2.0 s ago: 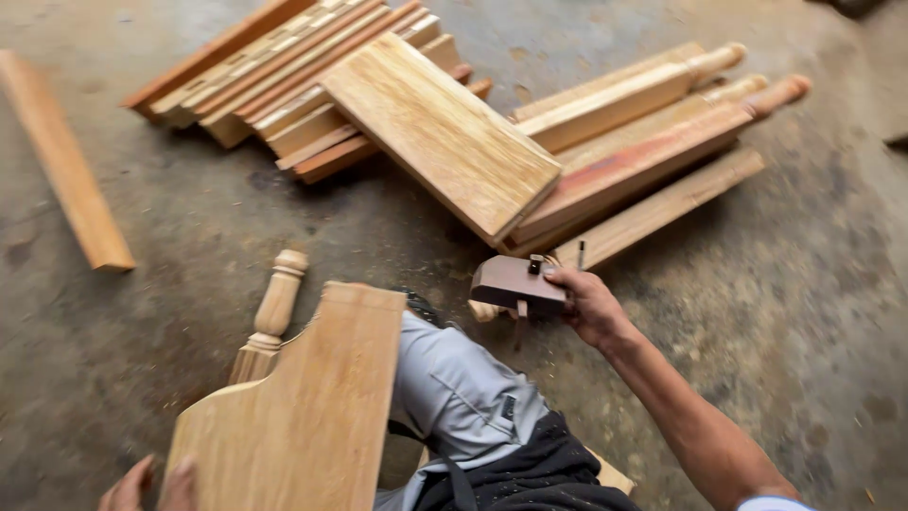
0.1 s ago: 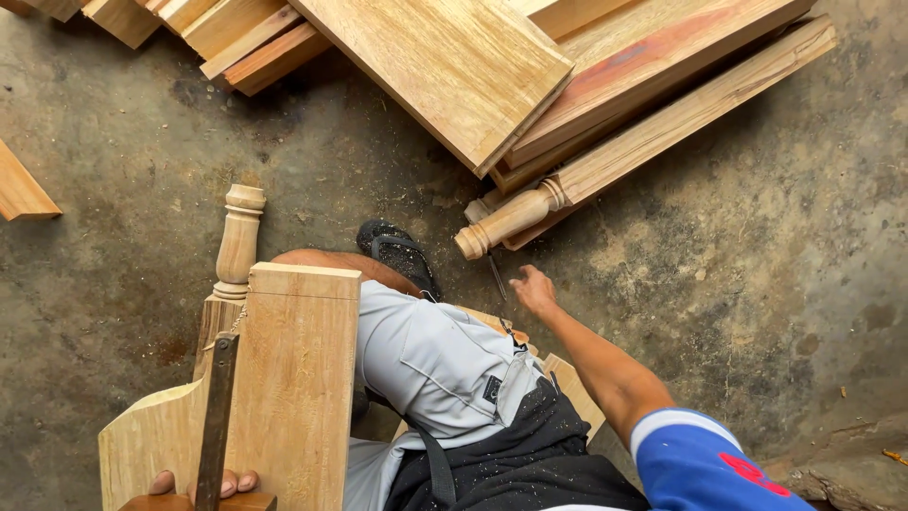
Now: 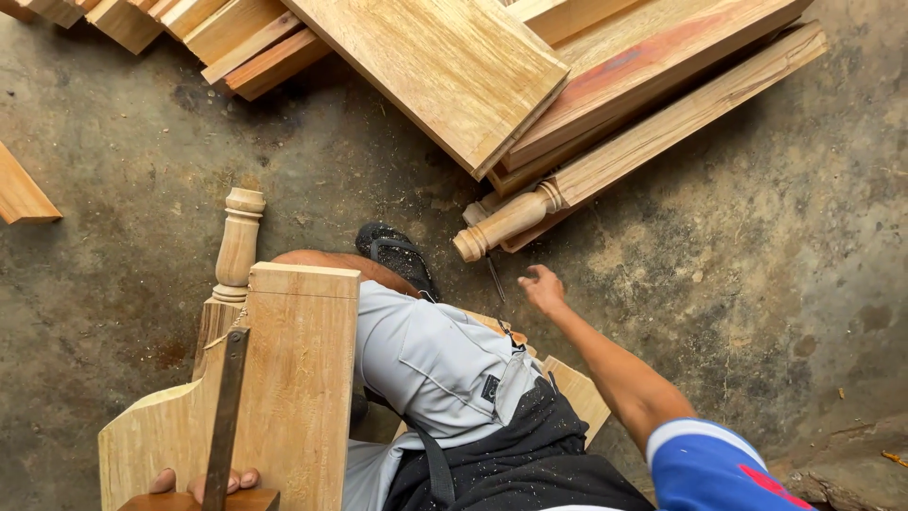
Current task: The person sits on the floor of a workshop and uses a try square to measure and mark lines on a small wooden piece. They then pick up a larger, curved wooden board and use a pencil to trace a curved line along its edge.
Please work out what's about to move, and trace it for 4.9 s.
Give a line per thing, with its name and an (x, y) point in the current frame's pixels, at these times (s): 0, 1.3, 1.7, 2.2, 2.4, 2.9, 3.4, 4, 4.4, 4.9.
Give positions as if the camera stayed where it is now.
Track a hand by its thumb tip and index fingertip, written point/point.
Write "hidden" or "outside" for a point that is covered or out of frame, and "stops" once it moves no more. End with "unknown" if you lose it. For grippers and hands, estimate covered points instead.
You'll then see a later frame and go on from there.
curved wooden board: (277, 405) (297, 486) outside outside outside (231, 438) (129, 418) (305, 276) (360, 342) (371, 389)
dark wooden marking gauge: (206, 497) (468, 318) (469, 324) (445, 336) (417, 349) (416, 376) (294, 298) (363, 263) (422, 256) (428, 262)
left hand: outside/(156, 469) (246, 356)/(253, 384) outside/(27, 410) outside/(19, 446) outside/(7, 463) outside outside (146, 242)/(229, 201) (261, 200)/(310, 162) (296, 239)/(326, 186)
right hand: (520, 279)/(530, 266) (538, 353)/(471, 318) (524, 346)/(446, 286) (479, 348)/(429, 290) (453, 370)/(402, 298) (450, 405)/(398, 316) (372, 317)/(310, 267) (408, 290)/(400, 167) (444, 326)/(482, 169) (424, 327)/(488, 196)

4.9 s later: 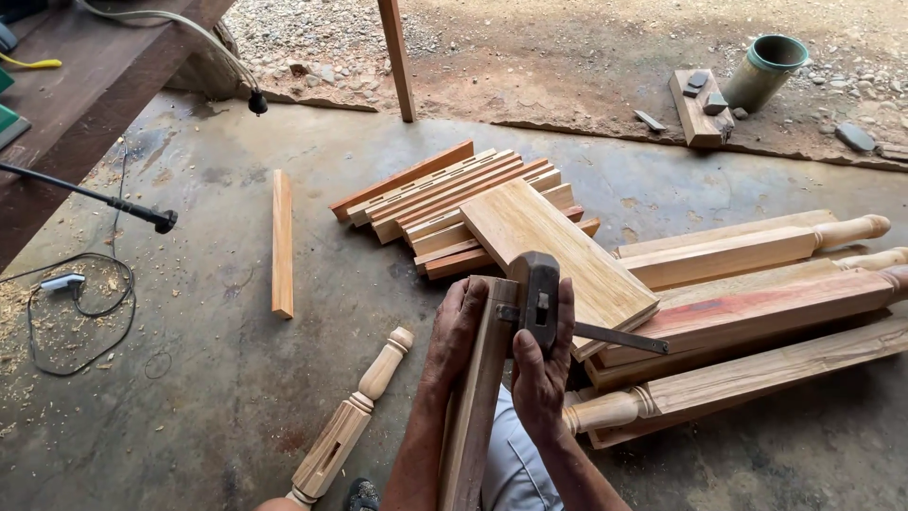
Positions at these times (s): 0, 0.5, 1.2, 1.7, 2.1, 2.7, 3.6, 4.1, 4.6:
curved wooden board: (475, 405) (484, 411) (477, 411) (474, 411) (473, 411) (475, 414) (260, 345) (372, 473) (376, 447)
dark wooden marking gauge: (536, 302) (544, 298) (538, 257) (530, 298) (526, 277) (532, 280) (538, 300) (432, 453) (386, 452)
left hand: (481, 282)/(489, 284) (489, 294)/(494, 296) (477, 291)/(484, 291) (476, 294)/(488, 297) (474, 294)/(484, 300) (478, 297)/(482, 300) (309, 272)/(361, 287) (324, 404)/(369, 424) (325, 401)/(362, 399)
right hand: (527, 331)/(570, 282) (534, 327)/(573, 279) (534, 271)/(564, 230) (527, 326)/(558, 279) (520, 297)/(548, 253) (527, 300)/(555, 258) (564, 311)/(569, 258) (449, 460)/(446, 401) (381, 488)/(393, 416)

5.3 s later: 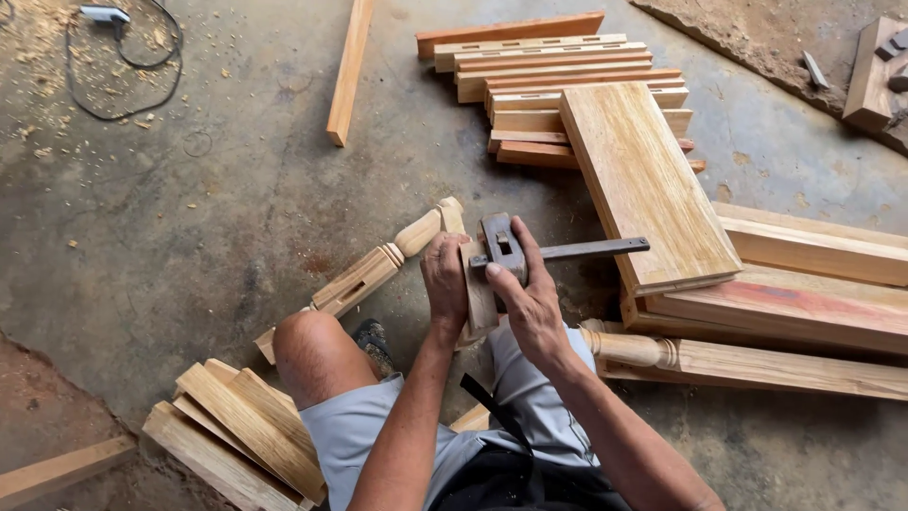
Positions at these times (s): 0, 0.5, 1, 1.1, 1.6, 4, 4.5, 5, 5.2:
curved wooden board: (474, 284) (475, 282) (476, 285) (476, 283) (477, 320) (497, 343) stops
dark wooden marking gauge: (502, 251) (505, 242) (500, 239) (506, 263) (499, 269) (546, 294) (539, 294) (534, 291) (530, 292)
left hand: (468, 248)/(464, 241) (470, 247)/(466, 240) (468, 252)/(465, 248) (462, 251)/(469, 250) (455, 281)/(457, 273) unknown
right hand: (494, 271)/(516, 221) (497, 258)/(518, 212) (488, 253)/(511, 208) (496, 283)/(518, 233) (493, 281)/(509, 243) (541, 326)/(551, 265) (532, 325)/(544, 264) (535, 327)/(550, 264) (531, 342)/(543, 272)

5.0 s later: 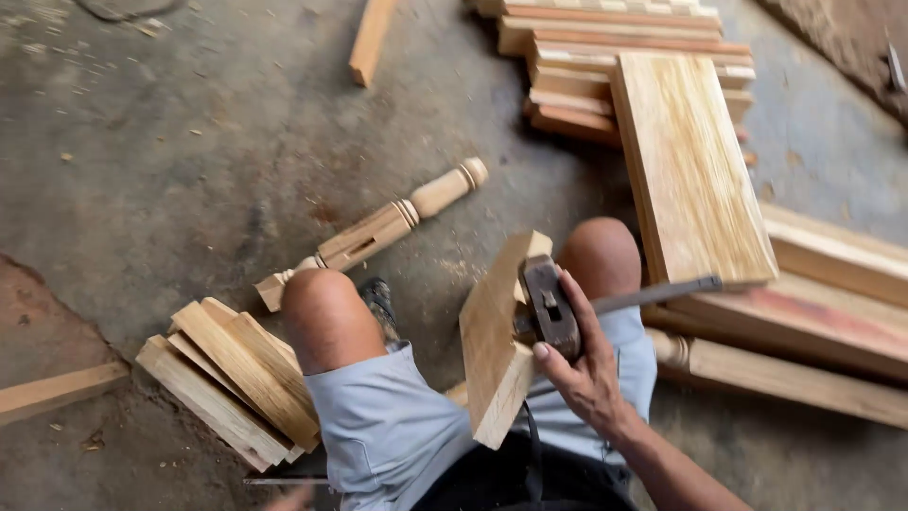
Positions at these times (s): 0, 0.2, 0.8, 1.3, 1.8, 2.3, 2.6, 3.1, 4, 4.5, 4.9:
curved wooden board: (497, 341) (497, 341) (494, 409) (488, 363) (503, 342) (503, 345) (506, 345) (504, 341) (413, 327) (476, 324) (535, 321)
dark wooden marking gauge: (549, 307) (544, 310) (545, 387) (560, 396) (559, 383) (563, 402) (570, 415) (560, 397) (619, 374) (718, 312) (719, 290)
right hand: (544, 347)/(571, 278) (537, 366)/(562, 289) (540, 448)/(556, 362) (575, 407)/(580, 368) (553, 404)/(560, 353) (562, 427)/(571, 378) (567, 440)/(577, 387) (560, 431)/(570, 381) (624, 399)/(634, 343) (741, 329)/(753, 287) (740, 299)/(756, 264)

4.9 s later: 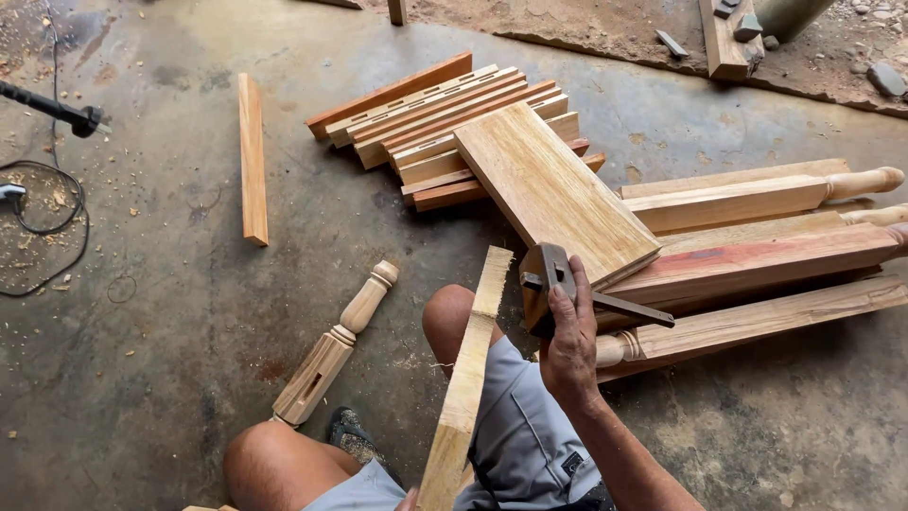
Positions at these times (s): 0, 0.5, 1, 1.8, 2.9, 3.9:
curved wooden board: (428, 386) (490, 343) (489, 340) (498, 329) (224, 241) (410, 324)
dark wooden marking gauge: (549, 288) (538, 254) (537, 243) (537, 234) (582, 293) (440, 325)
right hand: (560, 289)/(567, 255) (527, 269)/(560, 235) (535, 254)/(561, 225) (541, 231)/(548, 214) (602, 289)/(603, 267) (446, 331)/(449, 285)

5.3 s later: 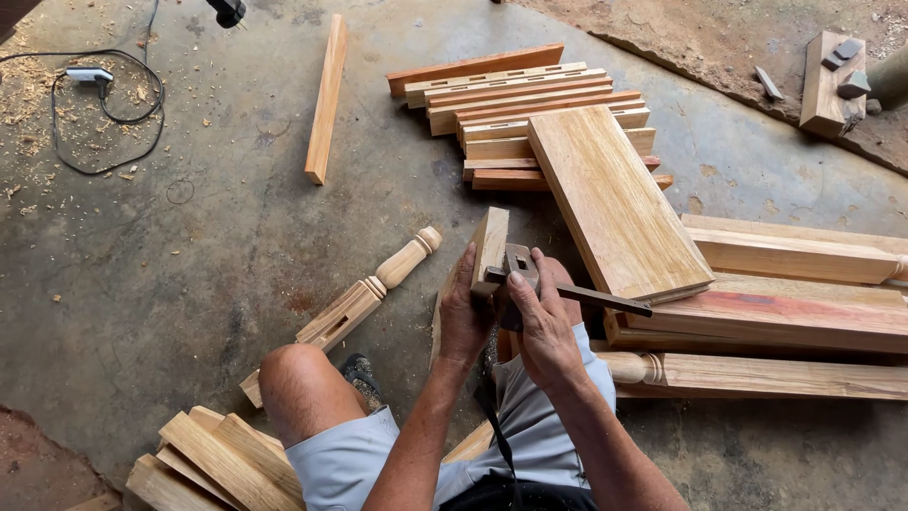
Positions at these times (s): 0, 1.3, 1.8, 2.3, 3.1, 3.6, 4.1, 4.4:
curved wooden board: (482, 270) (486, 295) (476, 334) (471, 330) (472, 318) (472, 323) stops
dark wooden marking gauge: (519, 281) (545, 238) (519, 286) (510, 321) (526, 355) (522, 338) (526, 384) (518, 338)
left hand: (509, 291)/(467, 243) (495, 314)/(481, 261) (502, 369)/(468, 323) (509, 382)/(467, 337) (514, 390)/(476, 347) (519, 398)/(478, 351) (516, 397)/(467, 351) (514, 394)/(477, 351)
right hand: (519, 279)/(526, 254) (537, 241)/(563, 217) (549, 278)/(536, 257) (526, 314)/(521, 287) (522, 363)/(536, 330) (518, 352)/(531, 319) (522, 415)/(536, 359) (515, 350)/(531, 317)

